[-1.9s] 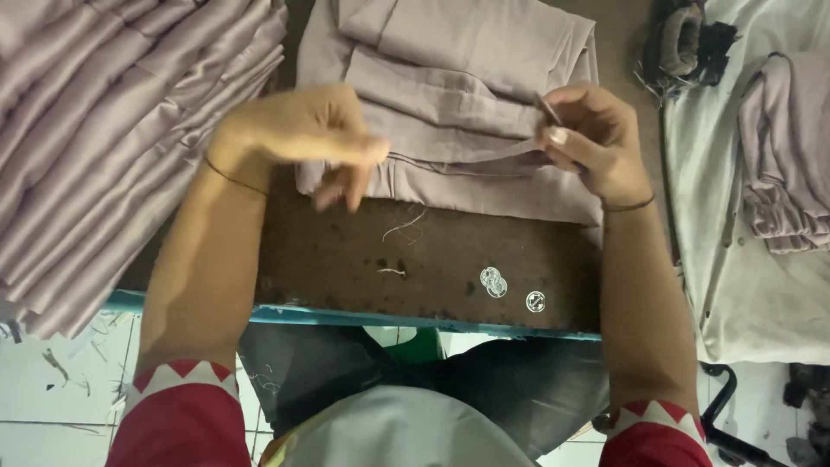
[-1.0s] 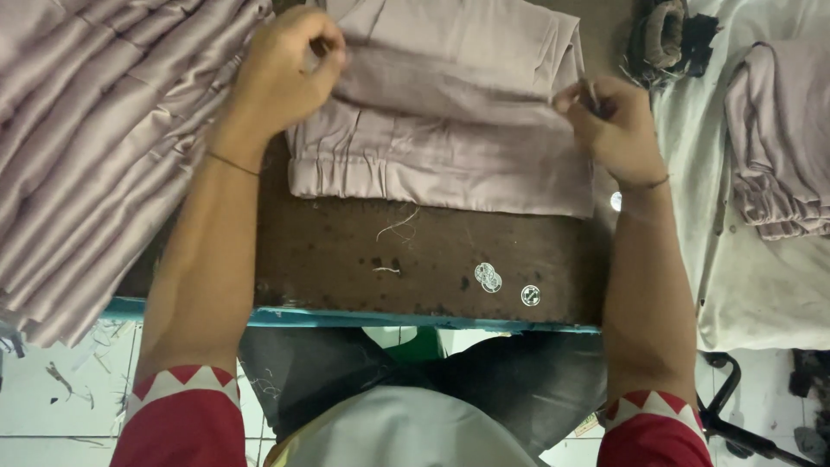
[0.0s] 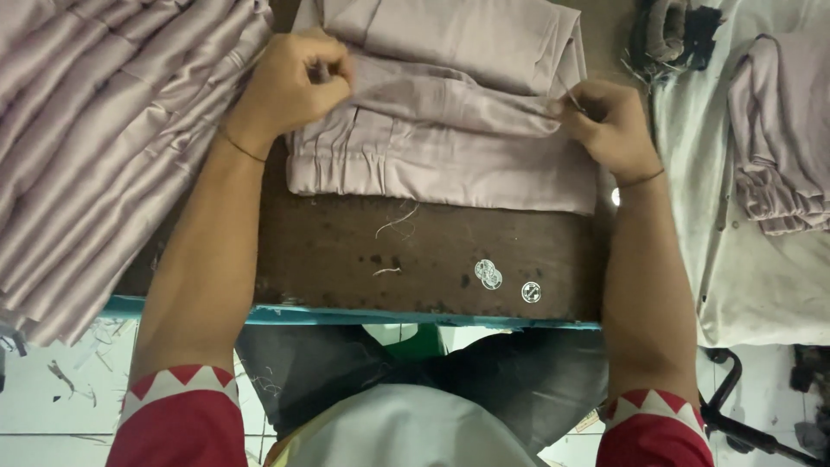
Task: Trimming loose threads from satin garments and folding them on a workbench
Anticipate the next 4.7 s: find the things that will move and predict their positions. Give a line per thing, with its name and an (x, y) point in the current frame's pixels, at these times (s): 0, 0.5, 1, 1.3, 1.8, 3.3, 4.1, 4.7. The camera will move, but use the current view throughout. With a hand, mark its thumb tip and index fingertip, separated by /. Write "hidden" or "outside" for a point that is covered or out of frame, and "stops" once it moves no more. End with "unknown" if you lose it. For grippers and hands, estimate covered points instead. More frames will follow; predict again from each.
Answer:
black thread snips: (580, 106) (555, 164) (541, 160) (556, 113) (566, 103) (551, 88) (533, 99) (535, 94)
left hand: (339, 82)/(350, 98) (395, 202)/(387, 165) (393, 136)/(395, 142) (404, 98)/(419, 118) (414, 126)/(444, 115) (371, 104)/(368, 107) (373, 97)/(363, 105) (379, 95)/(371, 101)
right hand: (553, 103)/(572, 122) (526, 199)/(542, 176) (525, 174)/(521, 169) (535, 119)/(554, 119) (534, 98)/(555, 98) (539, 94)/(530, 101) (519, 109)/(516, 109) (528, 108)/(524, 101)

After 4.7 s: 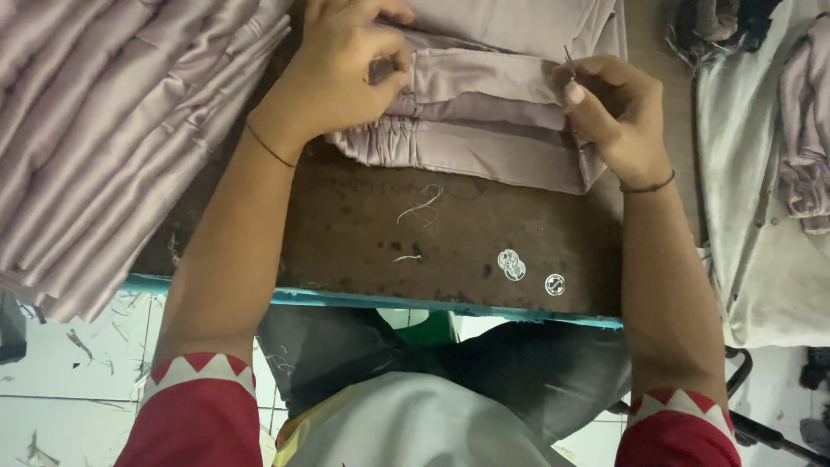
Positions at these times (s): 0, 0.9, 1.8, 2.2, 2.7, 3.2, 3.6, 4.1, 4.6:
mauve satin trousers: (460, 80) (453, 57) (448, 87) stops
black thread snips: (575, 73) (453, 78) (477, 82) (450, 115) (440, 124) (450, 114) (451, 105) (454, 105) (447, 118)
left hand: (404, 70)/(396, 76) (392, 6)/(395, 20) (395, 122)/(407, 126) (405, 107)/(405, 104) (411, 108)/(406, 101) (414, 111)/(408, 124) (406, 130)/(399, 126) (406, 118)/(396, 114) (411, 105)/(405, 107)
right hand: (567, 87)/(561, 80) (434, 90)/(446, 65) (453, 88)/(458, 64) (440, 135)/(447, 118) (430, 137)/(435, 123) (449, 129)/(450, 118) (454, 118)/(453, 109) (456, 116)/(454, 107) (448, 136)/(449, 118)

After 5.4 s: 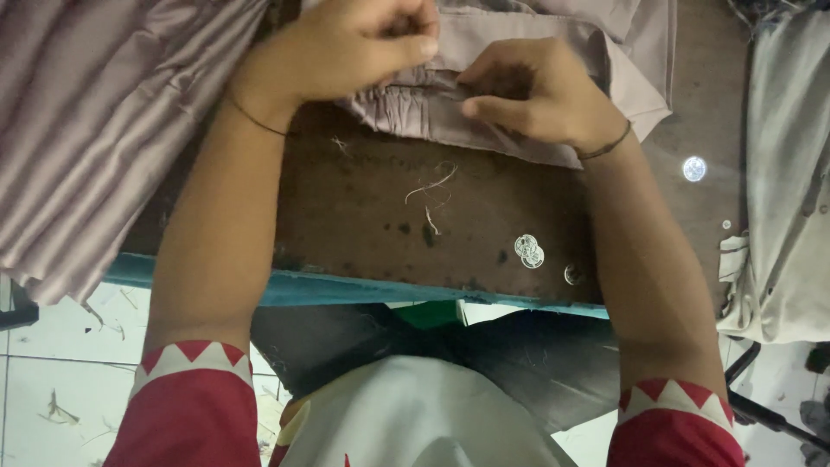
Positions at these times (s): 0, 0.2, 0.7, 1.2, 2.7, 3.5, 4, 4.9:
mauve satin trousers: (477, 49) (477, 49) (469, 50) (470, 53) (495, 27) (469, 39) (466, 50) (468, 49)
black thread snips: (472, 87) (510, 58) (492, 52) (495, 54) (662, 81) (656, 42) (594, 89) (584, 72)
left hand: (424, 44)/(411, 64) (356, 85)/(314, 136) (402, 95)/(417, 101) (405, 107)/(346, 159) (544, 116)/(533, 114) (550, 70)/(556, 71) (553, 52)/(556, 56) (566, 29)/(570, 26)
right hand: (462, 106)/(466, 91) (499, 66)/(494, 59) (499, 64)/(495, 58) (501, 65)/(496, 55) (631, 84)/(644, 103) (623, 36)/(651, 32) (572, 104)/(590, 82) (574, 88)/(591, 68)

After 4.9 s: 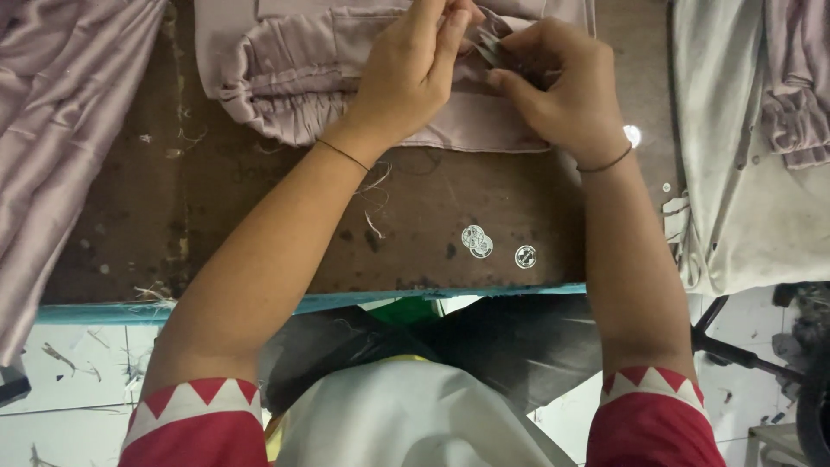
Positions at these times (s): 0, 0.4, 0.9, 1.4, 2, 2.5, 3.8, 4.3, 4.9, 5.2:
mauve satin trousers: (376, 45) (379, 39) (389, 21) (395, 8) (394, 11) (393, 9) (394, 20) outside outside outside
black thread snips: (501, 56) (505, 60) (576, 59) (635, 36) (638, 43) (644, 37) (607, 85) (610, 21) (632, 22) outside
left hand: (463, 17)/(471, 12) outside (531, 127)/(491, 160) (497, 94)/(519, 45) (492, 95)/(513, 59) (495, 96)/(513, 59) (243, 113)/(243, 90) outside (346, 23)/(334, 16) outside
right hand: (494, 73)/(507, 51) (496, 78)/(513, 51) (527, 95)/(572, 50) (591, 63)/(626, 62) (622, 81)/(623, 41) (599, 67)/(603, 31) (583, 120)/(564, 84) (583, 21)/(619, 55) (614, 7)/(621, 7) outside

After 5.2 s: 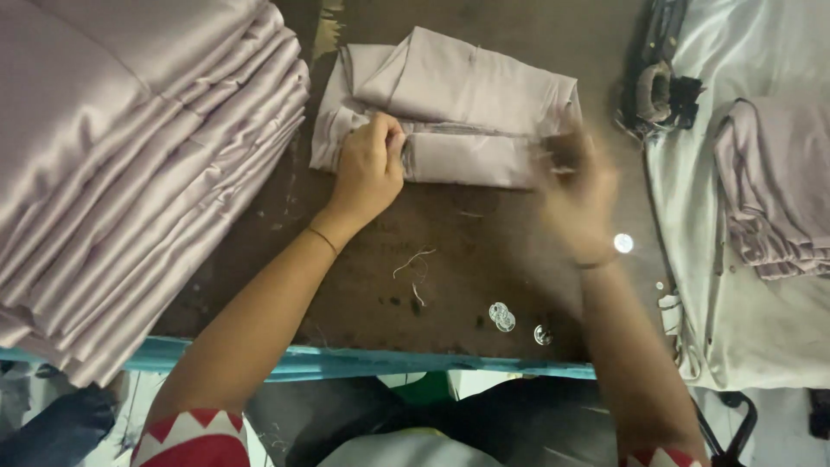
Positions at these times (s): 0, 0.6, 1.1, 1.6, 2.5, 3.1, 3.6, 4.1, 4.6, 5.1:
mauve satin trousers: (447, 117) (448, 114) (451, 109) (451, 109) (473, 117) (457, 148) stops
black thread snips: (560, 156) (442, 165) (496, 156) (630, 175) (614, 162) (637, 218) (647, 204) (611, 191) (576, 151) (569, 189)
left hand: (400, 135)/(398, 137) (404, 135)/(402, 138) (373, 142)/(376, 146) (431, 282)/(430, 232) (349, 156)/(356, 99) (367, 242)/(362, 193) (332, 186)/(328, 167) (289, 238)/(282, 253) (383, 158)/(376, 131) (367, 192)/(365, 182)
right hand: (532, 153)/(554, 114) (428, 173)/(427, 148) (469, 155)/(470, 134) (619, 156)/(619, 157) (584, 162)/(589, 161) (605, 236)/(597, 204) (623, 206)/(646, 223) (591, 189)/(584, 183) (554, 160)/(551, 147) (548, 205)/(546, 190)

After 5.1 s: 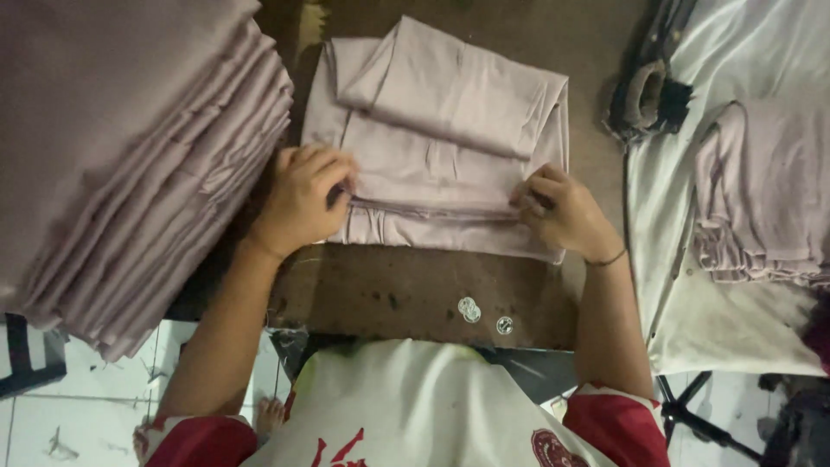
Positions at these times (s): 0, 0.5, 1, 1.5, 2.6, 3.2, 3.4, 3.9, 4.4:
mauve satin trousers: (438, 149) (441, 147) (445, 144) (430, 161) (449, 153) (446, 155) (444, 153) (452, 181) (452, 214)
black thread snips: (541, 200) (581, 146) (561, 70) (542, 230) (571, 87) (587, 155) (569, 209) (586, 256) (524, 352)
left hand: (349, 194)/(346, 187) (355, 131)/(363, 118) (415, 35)/(425, 26) (381, 210)/(385, 204) (384, 60)/(371, 22) (364, 154)/(326, 109) (355, 194)/(316, 157) (338, 246)/(326, 239) (330, 135)/(315, 120)
right hand: (520, 213)/(520, 198) (552, 144)/(552, 146) (535, 85)/(543, 76) (525, 222)/(515, 215) (551, 87)/(566, 85) (559, 147)/(584, 144) (541, 203)/(578, 185) (556, 254)/(569, 260) (508, 352)/(507, 347)

